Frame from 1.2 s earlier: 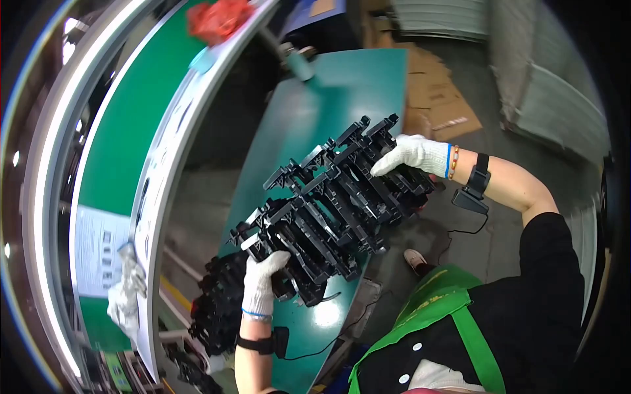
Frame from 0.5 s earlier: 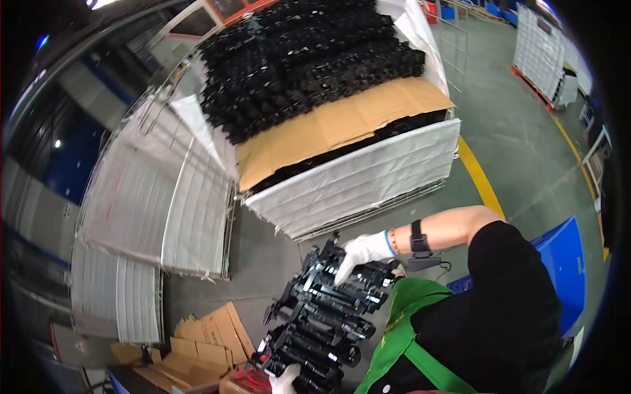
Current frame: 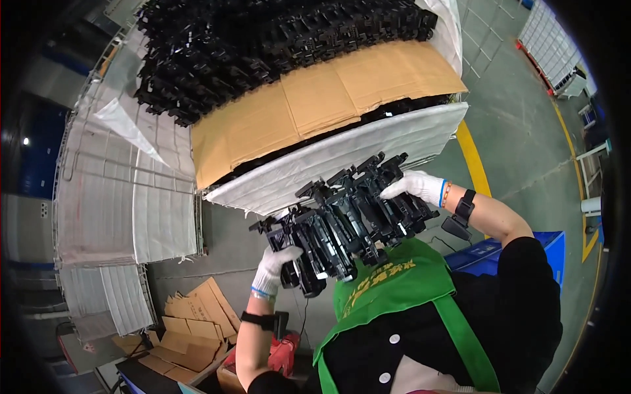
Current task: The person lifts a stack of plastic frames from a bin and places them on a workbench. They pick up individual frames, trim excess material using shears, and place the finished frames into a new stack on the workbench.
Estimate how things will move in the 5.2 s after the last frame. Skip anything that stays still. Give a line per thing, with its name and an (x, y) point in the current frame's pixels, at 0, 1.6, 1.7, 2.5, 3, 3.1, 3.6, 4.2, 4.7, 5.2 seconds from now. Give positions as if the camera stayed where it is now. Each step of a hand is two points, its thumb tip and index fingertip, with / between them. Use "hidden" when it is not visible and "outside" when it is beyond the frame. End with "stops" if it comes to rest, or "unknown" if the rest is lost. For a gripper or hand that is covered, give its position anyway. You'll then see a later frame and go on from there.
stack of black plastic frames: (345, 222) (368, 168) (372, 156) (336, 26) outside (303, 1) (293, 0) (294, 1) (291, 3) outside
left hand: (297, 251)/(301, 238) (319, 197)/(327, 194) (321, 190)/(328, 188) (302, 41)/(308, 45) (242, 8)/(249, 12) (240, 9)/(247, 13) (244, 4)/(241, 13) (249, 9)/(250, 18) (245, 19)/(230, 28) (243, 12)/(222, 25)
right hand: (383, 197)/(377, 194) (411, 159)/(409, 166) (411, 155)/(408, 160) (419, 34)/(407, 34) outside outside outside outside outside outside

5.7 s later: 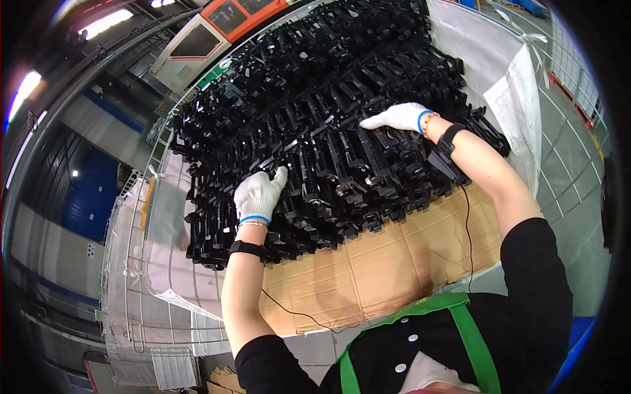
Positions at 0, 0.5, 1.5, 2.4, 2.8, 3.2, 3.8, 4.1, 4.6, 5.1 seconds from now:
stack of black plastic frames: (340, 165) (348, 158) (338, 161) (350, 156) (350, 164) (350, 162) hidden hidden hidden hidden
left hand: (285, 169)/(266, 187) (357, 204)/(364, 186) (361, 229)/(382, 210) (322, 220)/(331, 201) (328, 241)/(337, 225) (327, 307)/(301, 300) (397, 391)/outside outside unknown
right hand: (365, 128)/(386, 122) (368, 128)/(384, 125) (375, 122)/(388, 126) (387, 108)/(390, 114) (400, 108)/(403, 112) (489, 145)/(487, 132) (324, 351)/(310, 352) outside outside outside

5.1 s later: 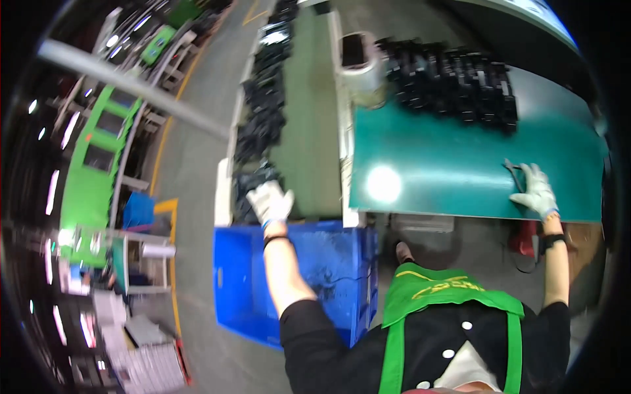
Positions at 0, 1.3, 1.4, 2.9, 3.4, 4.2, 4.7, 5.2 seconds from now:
metal trimming shears: (516, 174) (516, 165) (515, 165) (520, 126) (512, 125) (519, 139) (507, 138) (495, 173)
black plastic frame: (258, 192) (451, 170) (462, 170) (473, 163) (477, 157) (449, 134) (455, 131) (483, 151)
black plastic frame: (256, 179) (429, 156) (441, 155) (456, 116) stops
left hand: (287, 193)/(272, 185) (435, 148)/(416, 155) (444, 147)/(426, 155) (439, 150)/(445, 134) (444, 143)/(458, 133) (426, 150)/(420, 140) (440, 153)/(432, 144) (461, 167)/(456, 164)
right hand: (516, 199)/(524, 165) (521, 186)/(520, 172) (521, 184)/(519, 172) (515, 148)/(506, 133) (508, 145)/(496, 130) (501, 154)/(504, 132) (491, 154)/(495, 129) (491, 189)/(486, 172)

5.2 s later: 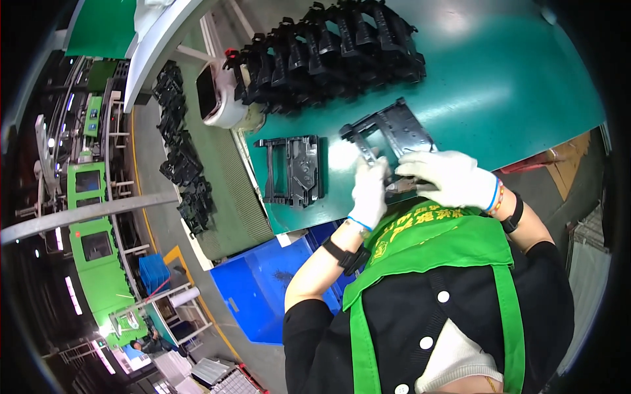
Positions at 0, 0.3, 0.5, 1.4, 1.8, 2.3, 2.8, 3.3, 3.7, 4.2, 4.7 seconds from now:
metal trimming shears: (406, 183) (442, 171) (472, 160) (481, 67) (459, 87) (418, 124) (378, 163) (341, 161) (345, 145) (494, 92) (381, 136)
black plastic frame: (392, 143) (428, 135) (443, 131) (449, 41) (429, 43) (454, 29) stops
black plastic frame: (293, 170) (293, 170) (292, 166) (415, 16) (419, 30) stops
black plastic frame: (192, 210) (192, 210) (192, 210) (192, 210) (192, 210) (192, 210) (188, 225) (175, 238) (250, 202) (329, 145) (328, 153)
black plastic frame: (200, 197) (200, 197) (200, 197) (200, 197) (200, 197) (200, 197) (199, 198) (207, 207) (313, 175) (465, 112) (469, 100)
left hand: (381, 156)/(379, 148) (308, 158)/(304, 153) (273, 181)/(256, 158) (414, 23)/(413, 17) (315, 125)/(304, 113) (211, 231)/(214, 232) (210, 222)/(214, 214) (210, 237)/(216, 228) (286, 215)/(291, 200) (317, 173)/(314, 162) (311, 175)/(305, 167)
right hand: (422, 179)/(408, 164) (452, 177)/(436, 166) (480, 169)/(467, 153) (464, 77)/(467, 60) (457, 79)/(452, 51) (411, 120)/(401, 98) (379, 163)/(358, 150) (341, 182)/(329, 157) (346, 162)/(337, 136) (493, 107)/(489, 86) (400, 142)/(390, 121)

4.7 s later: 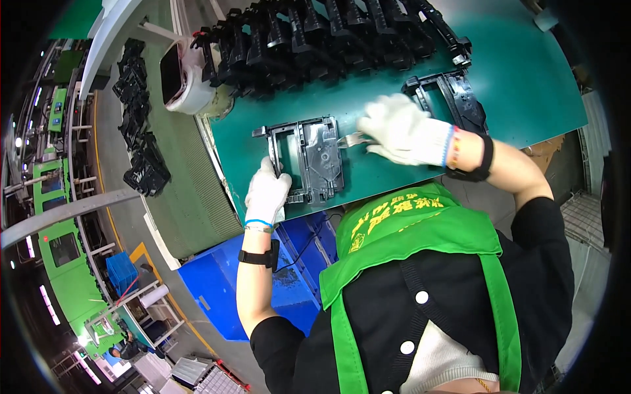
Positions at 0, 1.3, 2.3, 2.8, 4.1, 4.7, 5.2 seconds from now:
metal trimming shears: (357, 139) (292, 125) (353, 145) (460, 44) (434, 38) (454, 40) (436, 39)
black plastic frame: (446, 34) (446, 34) (446, 34) (426, 22) (415, 13) (423, 13) (423, 17)
black plastic frame: (304, 160) (265, 157) (286, 165) (287, 163) (337, 169) stops
left hand: (281, 177)/(274, 168) (284, 171)/(266, 150) (330, 165)/(308, 135) (322, 170)/(298, 141) (402, 33)/(395, 30) (404, 28)/(401, 28) (398, 44)/(406, 34)
right hand: (376, 145)/(367, 124) (304, 134)/(304, 116) (356, 159)/(361, 161) (452, 54)/(455, 34) (427, 49)/(431, 32) (441, 49)/(444, 34) (435, 53)/(437, 27)

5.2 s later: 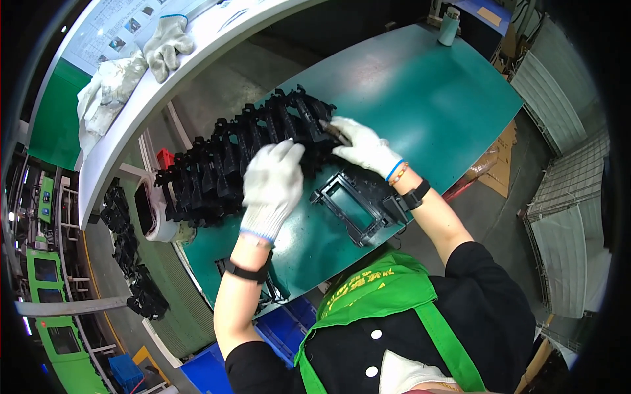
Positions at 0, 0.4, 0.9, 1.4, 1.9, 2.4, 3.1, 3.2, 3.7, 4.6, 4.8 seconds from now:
metal trimming shears: (335, 133) (368, 232) (378, 233) (453, 188) (447, 141) (366, 128) (381, 120) (383, 119) (394, 113) (373, 125) (385, 117)
black plastic frame: (258, 284) (258, 284) (258, 284) (280, 249) (356, 87) (315, 105) (314, 112) stops
black plastic frame: (357, 205) (357, 205) (371, 202) (429, 155) (421, 121) (339, 112) (354, 104) (347, 109) (357, 101) (347, 108) (350, 108)
left hand: (291, 165)/(295, 153) (231, 288)/(212, 283) (263, 298)/(245, 275) (316, 288)/(306, 262) (388, 118)/(368, 114) (337, 131)/(324, 121) (229, 276)/(216, 271) (230, 283)/(216, 277) (366, 130)/(363, 117) (337, 137)/(340, 125) (340, 129)/(343, 117)
right hand: (337, 147)/(333, 120) (383, 232)/(360, 223) (392, 231)/(373, 226) (440, 197)/(439, 175) (424, 147)/(431, 129) (362, 142)/(360, 120) (377, 127)/(370, 103) (371, 130)/(362, 108) (386, 127)/(381, 108) (368, 138)/(363, 118) (374, 131)/(369, 114)

